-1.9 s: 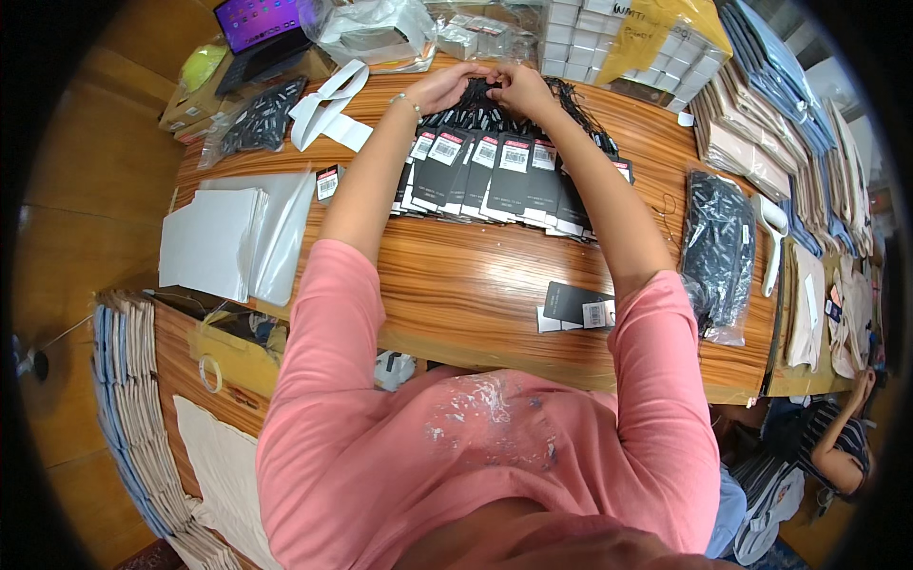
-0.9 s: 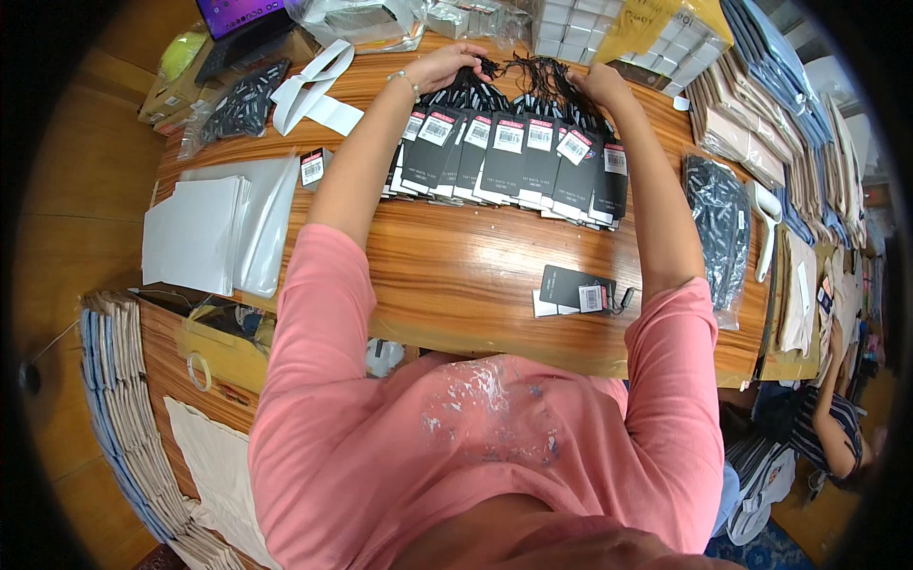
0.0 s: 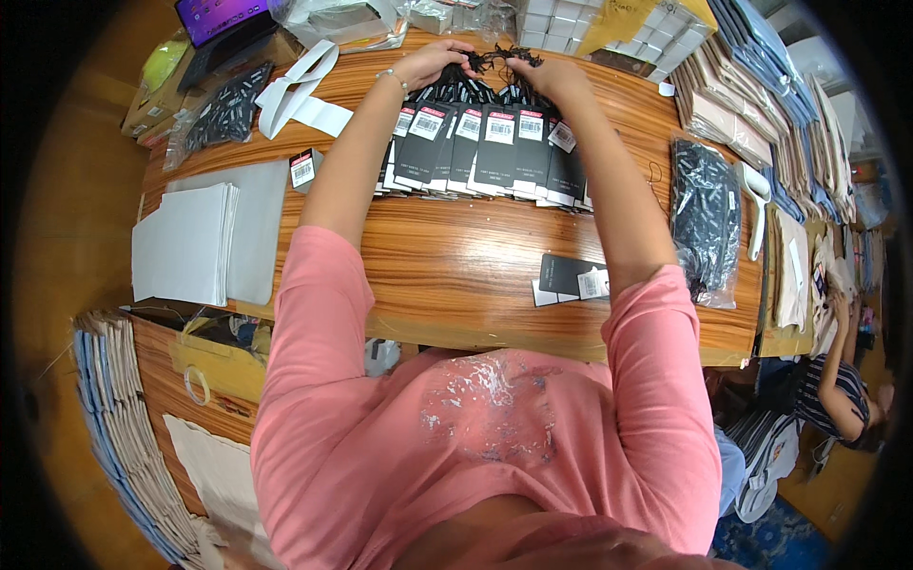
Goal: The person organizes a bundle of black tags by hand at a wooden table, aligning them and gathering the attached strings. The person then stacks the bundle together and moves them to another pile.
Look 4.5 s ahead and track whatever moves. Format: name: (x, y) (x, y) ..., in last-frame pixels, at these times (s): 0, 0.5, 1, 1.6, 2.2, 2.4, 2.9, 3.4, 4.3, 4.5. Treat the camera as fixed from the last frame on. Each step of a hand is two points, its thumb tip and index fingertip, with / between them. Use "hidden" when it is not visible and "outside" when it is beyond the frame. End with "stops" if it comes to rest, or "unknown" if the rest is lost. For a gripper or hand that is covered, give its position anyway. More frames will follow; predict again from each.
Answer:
left hand: (465, 58)/(475, 50) (465, 57)/(475, 50) (467, 56)/(474, 49) (479, 57)/(483, 49) (484, 61)/(490, 52) (486, 62)/(493, 54) (517, 83)/(513, 76) (529, 81)/(519, 75) (528, 80)/(517, 80) (525, 75)/(516, 78)
right hand: (510, 63)/(546, 70) (525, 70)/(549, 69) (536, 69)/(544, 67) (538, 59)/(543, 65) (538, 55)/(540, 48) (533, 49)/(535, 39) (515, 49)/(509, 35) (501, 47)/(499, 32) stops

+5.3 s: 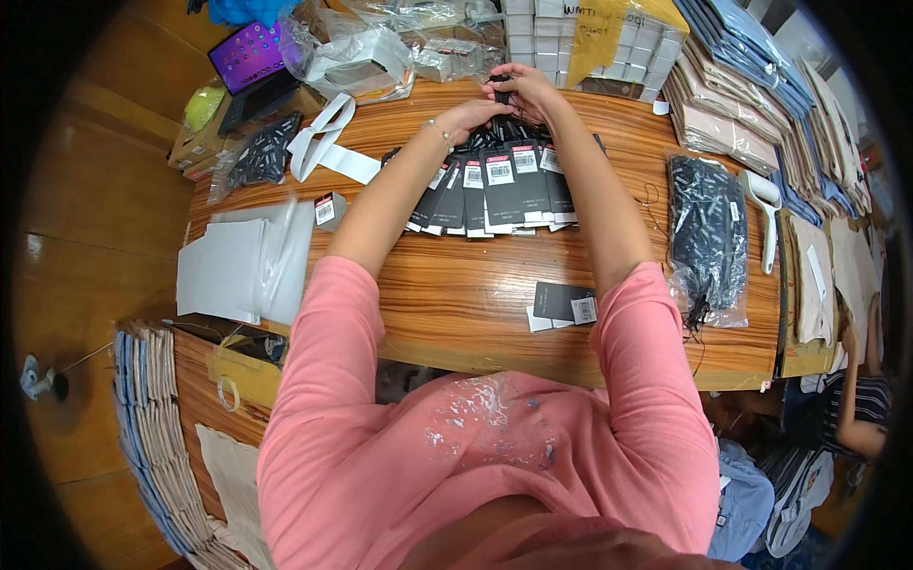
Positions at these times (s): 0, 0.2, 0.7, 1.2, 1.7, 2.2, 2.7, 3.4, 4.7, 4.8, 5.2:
right hand: (497, 86)/(492, 75) (513, 78)/(511, 68) (509, 78)/(507, 68) (501, 81)/(499, 70) (500, 82)/(496, 78) (509, 93)/(513, 100) (503, 90)/(507, 96) (502, 102)/(501, 103) (507, 102)/(506, 98) stops

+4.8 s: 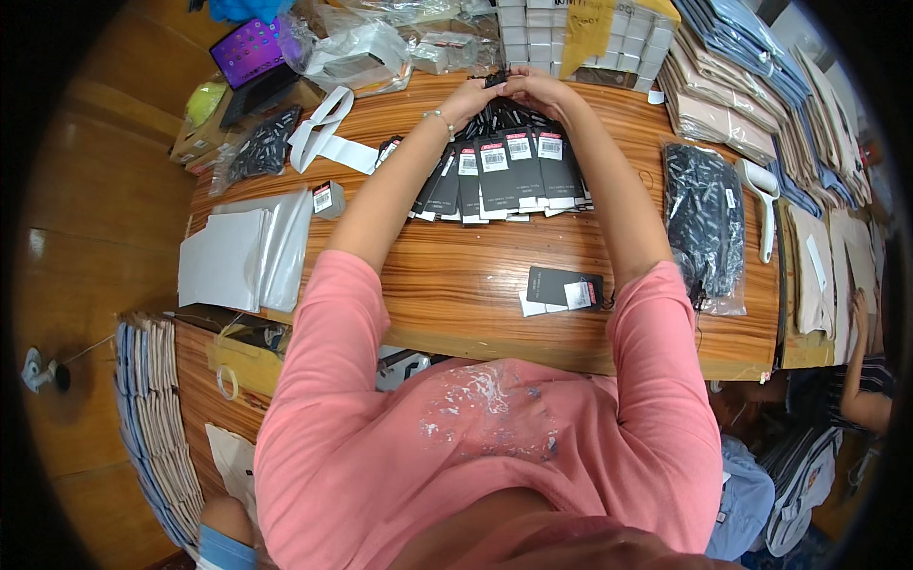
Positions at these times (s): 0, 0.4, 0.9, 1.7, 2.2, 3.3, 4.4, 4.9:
bundle of black tags with strings: (495, 162) (497, 162) (497, 165) (503, 159) (504, 159) (510, 180) (526, 179) (534, 176)
left hand: (505, 84)/(510, 93) (504, 82)/(511, 90) (502, 81)/(501, 90) (482, 74)/(499, 74) (482, 70)/(497, 71) (465, 61)/(482, 68) (510, 124)/(517, 111) (508, 99)/(506, 96)
right hand: (500, 86)/(501, 82) (500, 86)/(498, 84) (490, 93)/(489, 92) (517, 83)/(511, 61) (531, 73)/(526, 58) (572, 76)/(561, 53) (600, 73)/(593, 51) (628, 73)/(620, 49)

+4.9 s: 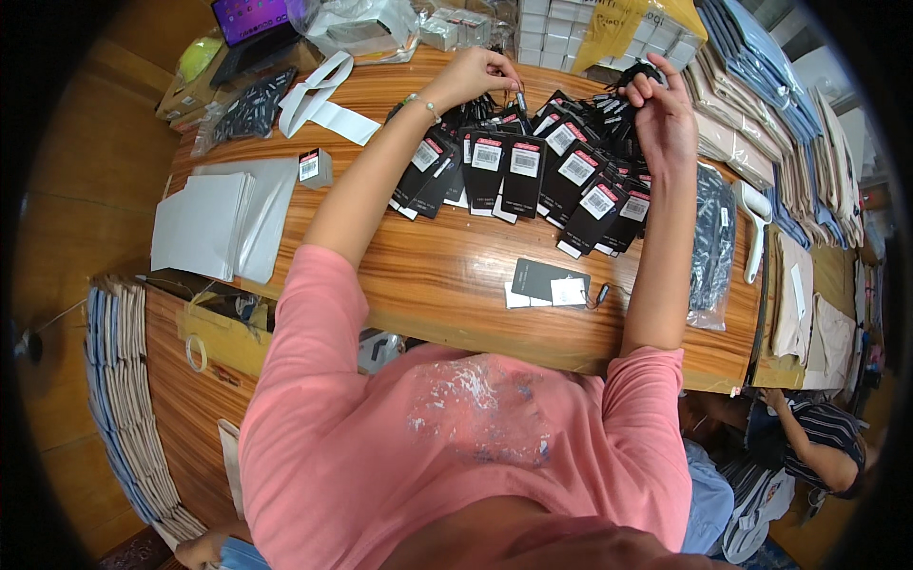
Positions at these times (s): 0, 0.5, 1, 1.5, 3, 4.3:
bundle of black tags with strings: (535, 167) (562, 165) (567, 150) (556, 142) (502, 147) (484, 127)
left hand: (519, 85)/(517, 82) (511, 62)/(516, 57) outside outside (520, 75)/(528, 51) outside/(428, 42)
right hand: (651, 81)/(647, 56) (702, 107)/(701, 80) (714, 106)/(712, 79) (677, 59)/(665, 28) (492, 43)/(481, 42) (563, 36)/(547, 26)

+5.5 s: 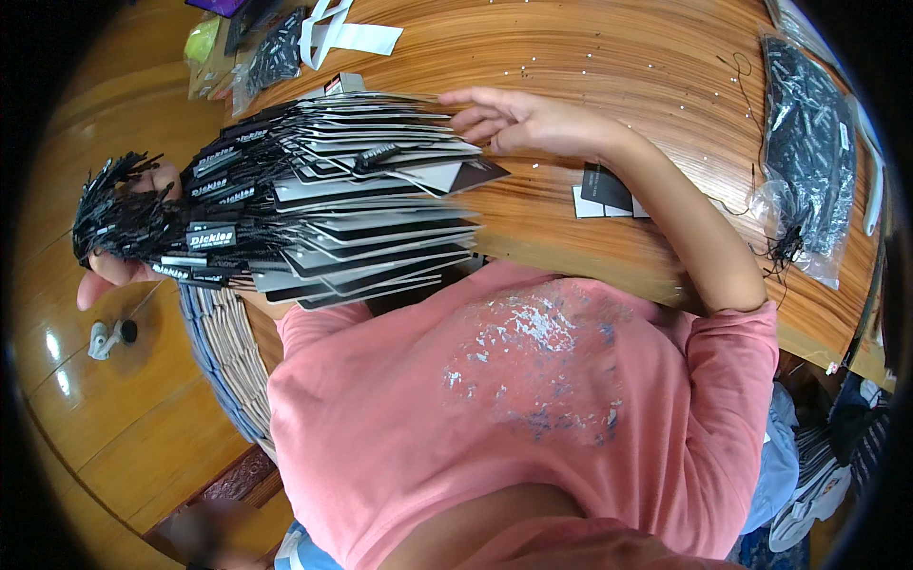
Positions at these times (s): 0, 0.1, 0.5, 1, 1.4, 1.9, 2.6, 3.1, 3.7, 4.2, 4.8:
bundle of black tags with strings: (307, 199) (309, 209) (303, 219) (324, 162) (366, 141) (441, 70) (462, 55) (443, 51) (299, 190) (350, 195) (385, 85)
single black tag with string: (454, 175) (460, 193) (450, 198) (673, 118) (578, 113) hidden hidden hidden hidden hidden hidden
single black tag with string: hidden hidden hidden hidden hidden hidden hidden hidden (426, 253) (487, 249) (518, 125)
left hand: (80, 309)/(129, 277) (85, 323)/(134, 285) (110, 307)/(164, 253) (140, 229)/(190, 201) (175, 149)/(233, 155) outside outside (185, 12)/(253, 22) (71, 284)/(117, 240) (98, 244)/(122, 223) unknown
right hand: (496, 145)/(442, 107) (488, 164)/(445, 133) (567, 70)/(508, 41) unknown

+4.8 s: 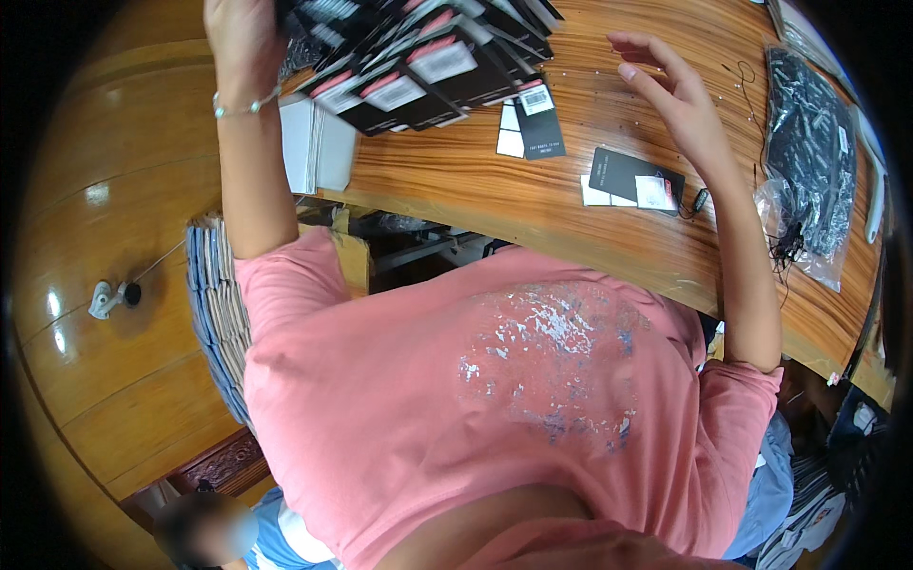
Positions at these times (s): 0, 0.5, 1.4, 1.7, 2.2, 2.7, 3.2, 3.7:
bundle of black tags with strings: (414, 57) (380, 32) (354, 70) (388, 40) (436, 19) (475, 22) (489, 24) (477, 0)
single black tag with string: (535, 123) (535, 123) (535, 123) (570, 116) (479, 80) hidden hidden hidden
right hand: (626, 67)/(612, 39) (573, 73)/(564, 62) (528, 22)/(521, 9) outside outside outside unknown

